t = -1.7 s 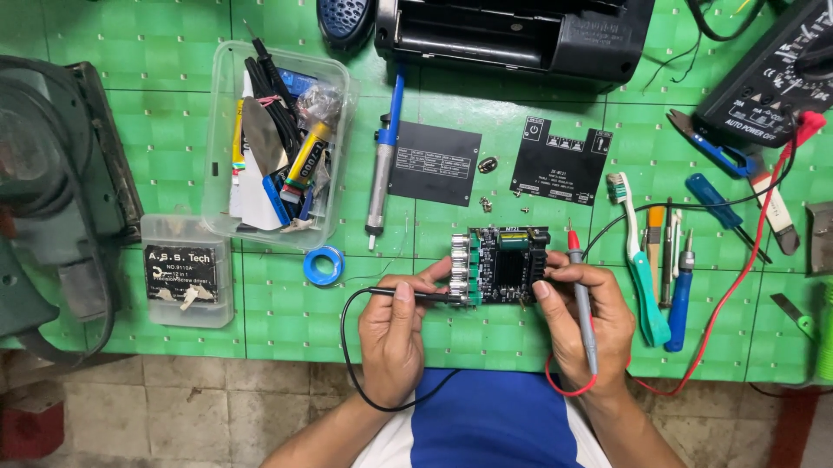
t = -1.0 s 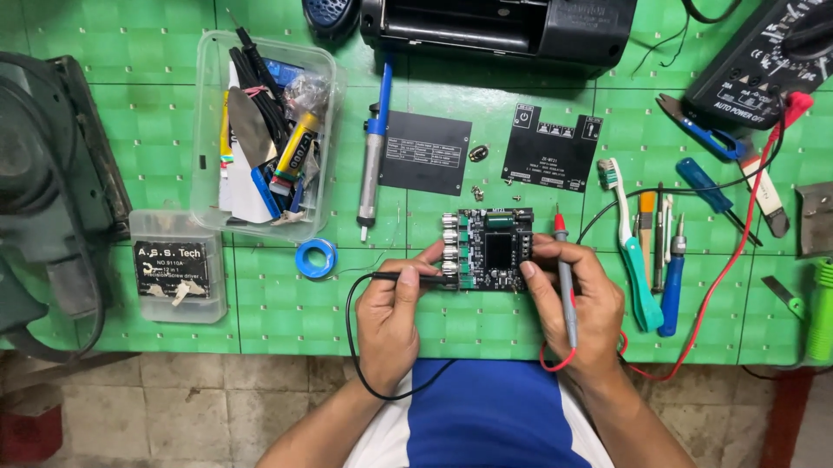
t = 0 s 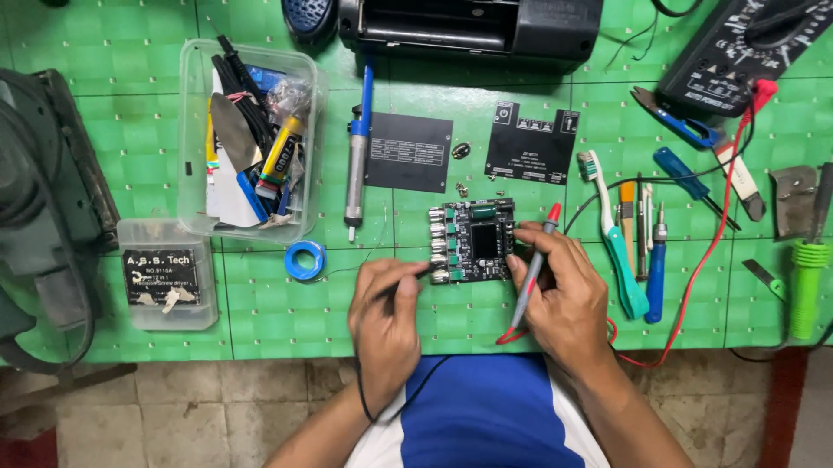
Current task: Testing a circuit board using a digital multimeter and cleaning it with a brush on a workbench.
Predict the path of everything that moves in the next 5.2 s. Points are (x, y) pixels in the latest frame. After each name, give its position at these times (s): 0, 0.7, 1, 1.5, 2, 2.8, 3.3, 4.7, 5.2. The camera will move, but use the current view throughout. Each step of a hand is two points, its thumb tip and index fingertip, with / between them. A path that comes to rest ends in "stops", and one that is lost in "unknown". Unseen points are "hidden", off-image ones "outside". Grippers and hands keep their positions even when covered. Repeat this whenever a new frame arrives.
red and grey multimeter probe: (534, 268) (580, 320) (598, 285) (603, 237) (573, 260) stops
black multimeter probe: (394, 286) (570, 248) (570, 228) (548, 220) stops
left hand: (407, 278)/(426, 267) (570, 309)/(593, 271) (561, 285)/(597, 242) (477, 286)/(464, 209) (453, 295)/(436, 203) (450, 291)/(435, 207) (452, 292)/(437, 207) (450, 296)/(447, 210) (452, 293)/(450, 208)
right hand: (510, 259)/(517, 235) (579, 343)/(586, 284) (573, 296)/(588, 249) (561, 265)/(571, 240) (635, 263)/(651, 265) (629, 252)/(636, 263) (669, 261)/(673, 249) (616, 258)/(632, 253) (621, 259)/(630, 269)

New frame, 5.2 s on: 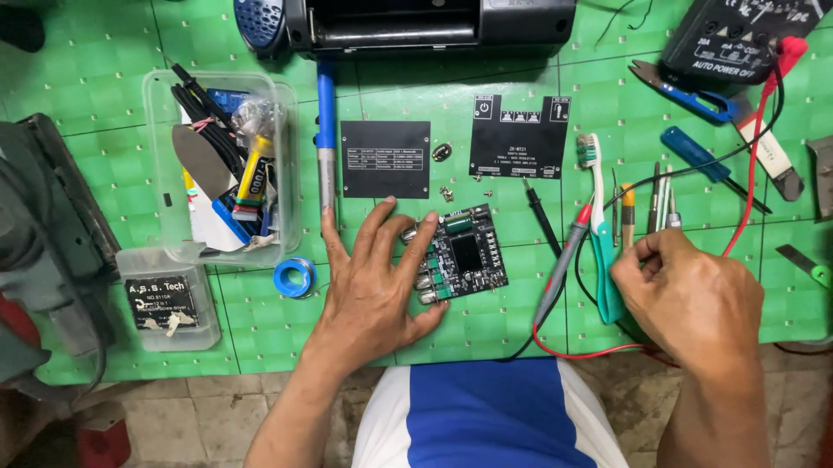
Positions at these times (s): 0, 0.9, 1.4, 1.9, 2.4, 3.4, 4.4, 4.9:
amplifier circuit board: (459, 255) (464, 259) (455, 257) (436, 249) (408, 230) (432, 242) (388, 246) (411, 257)
wooden-handled brush: (627, 221) (665, 283) (492, 267) (694, 303) (562, 293) (554, 246) (490, 254) (503, 271)
small black heatsink: (466, 254) (467, 254) hidden hidden hidden (433, 228) hidden hidden
left hand: (447, 302)/(433, 217) (469, 304)/(427, 212) (466, 297)/(432, 215) (424, 315)/(433, 238) (346, 244)/(443, 250) (453, 282)/(388, 236) (328, 276)/(412, 241) (356, 278)/(439, 243)
right hand: (634, 252)/(645, 262) (669, 299)/(686, 275) (490, 278)/(483, 267) (730, 325)/(726, 296) (579, 325)/(571, 308) (556, 271)/(546, 253) (456, 330)/(479, 284) (567, 281)/(575, 274)

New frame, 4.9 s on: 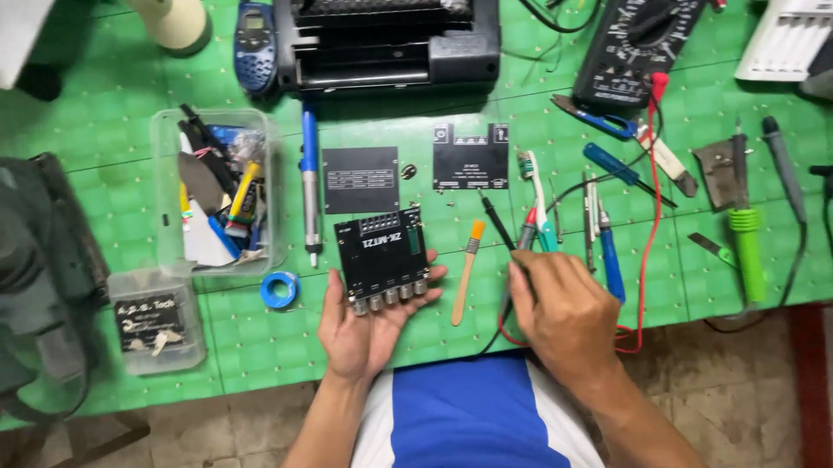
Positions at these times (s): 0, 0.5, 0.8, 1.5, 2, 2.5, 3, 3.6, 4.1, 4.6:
thin metal screwdriver: (588, 227) (588, 227) (587, 212) (600, 228) (594, 263) (416, 252) (414, 251) (415, 261) (426, 257) (419, 257)
left hand: (333, 271)/(405, 240) (343, 261)/(402, 226) (340, 254)/(409, 226) (339, 257)/(400, 229) (343, 253)/(406, 230) (340, 254)/(377, 210) (345, 259)/(374, 210) (353, 270)/(378, 216) (358, 268)/(384, 217) (359, 266)/(385, 245)
right hand: (512, 263)/(517, 256) (589, 251)/(606, 252) (587, 247)/(601, 247) (631, 258)/(619, 236) (622, 285)/(610, 264) (444, 260)/(462, 266) (437, 256)/(464, 265) (427, 257)/(450, 317) (445, 265)/(487, 275) (420, 261)/(465, 268)

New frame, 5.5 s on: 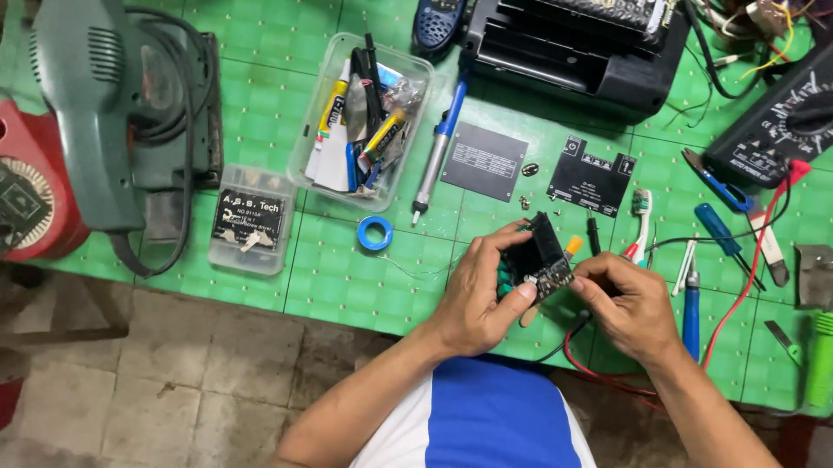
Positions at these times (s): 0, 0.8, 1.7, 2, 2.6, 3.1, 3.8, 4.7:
amplifier circuit board: (535, 259) (521, 262) (499, 256) (503, 256) (506, 257) (499, 249) (485, 237) (485, 247)
thin metal screwdriver: (574, 273) (560, 281) (540, 271) (543, 270) (544, 272) (540, 267) (539, 267) (519, 257)
small black heatsink: (523, 257) (515, 254) hidden hidden (501, 239) (490, 231) (471, 226) (476, 223)
left hand: (533, 290)/(526, 233) (518, 267)/(521, 234) (493, 254)/(501, 236) (494, 251)/(504, 236) (492, 245)/(500, 228) (481, 241)/(479, 225) (471, 237)/(457, 211) (469, 227)/(483, 218)
right hand: (570, 278)/(571, 282) (561, 285)/(564, 291) (555, 277)/(559, 293) (555, 278)/(563, 289) (559, 277)/(565, 291) (538, 272)/(548, 271) (544, 278)/(555, 274) (502, 259)/(513, 247)

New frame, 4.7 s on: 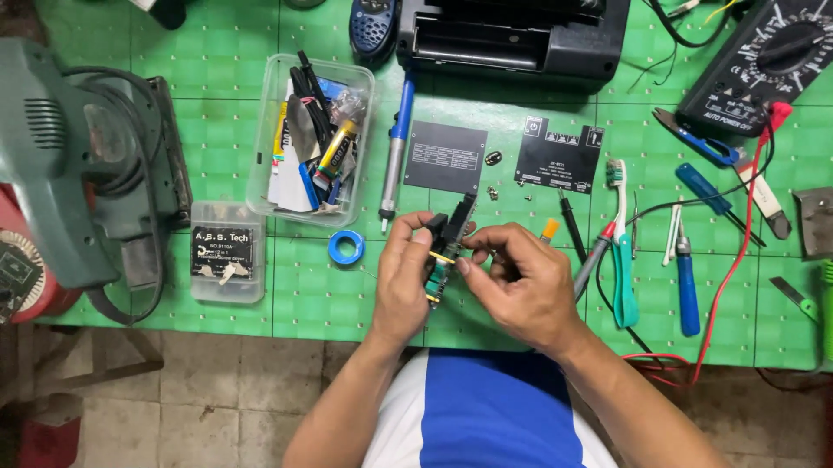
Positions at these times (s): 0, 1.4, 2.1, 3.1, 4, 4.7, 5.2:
amplifier circuit board: (448, 250) (427, 258) (432, 258) (461, 249) (487, 264) (491, 267) (490, 271)
thin metal screwdriver: (479, 256) (522, 265) (582, 252) (544, 239) stops
small black heatsink: (435, 226) (410, 240) hidden (443, 242) (426, 255) (409, 248) (411, 249)
left hand: (427, 232)/(444, 219) (393, 247)/(418, 230) (401, 238)/(456, 228) (448, 261)/(425, 235) (416, 272)/(421, 251) (387, 246)/(436, 234) (386, 248)/(435, 241)
right hand: (463, 260)/(471, 247) (521, 279)/(524, 267) (576, 264)/(586, 250) (494, 297)/(504, 255) (543, 269)/(525, 261) stops

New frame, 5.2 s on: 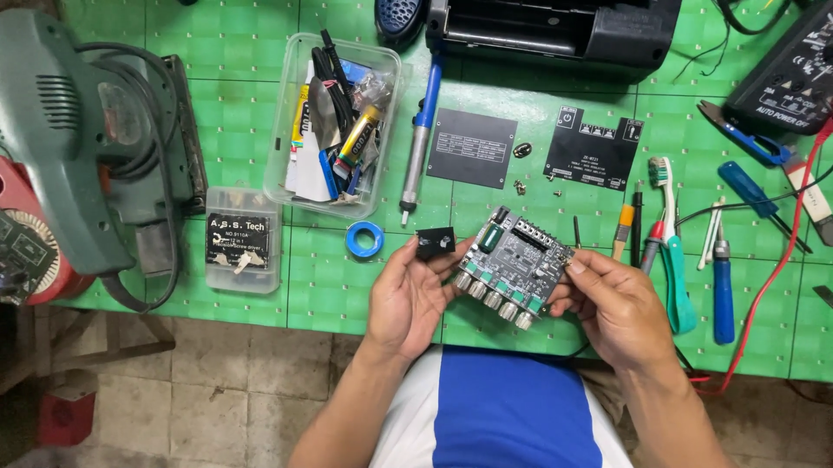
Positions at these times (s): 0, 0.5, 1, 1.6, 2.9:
amplifier circuit board: (514, 266) (513, 268) (522, 280) (532, 281) (537, 293)
small black heatsink: (435, 242) (434, 243) (426, 221) (410, 234) (454, 258)
left hand: (408, 239)/(460, 233) (414, 242)/(452, 241) (427, 248)/(447, 246) (407, 247)/(394, 233) (447, 275)/(461, 257)
right hand: (574, 265)/(554, 261) (569, 267)/(550, 264) (581, 272)/(561, 269) (591, 280)/(573, 271) (599, 285)/(573, 286)

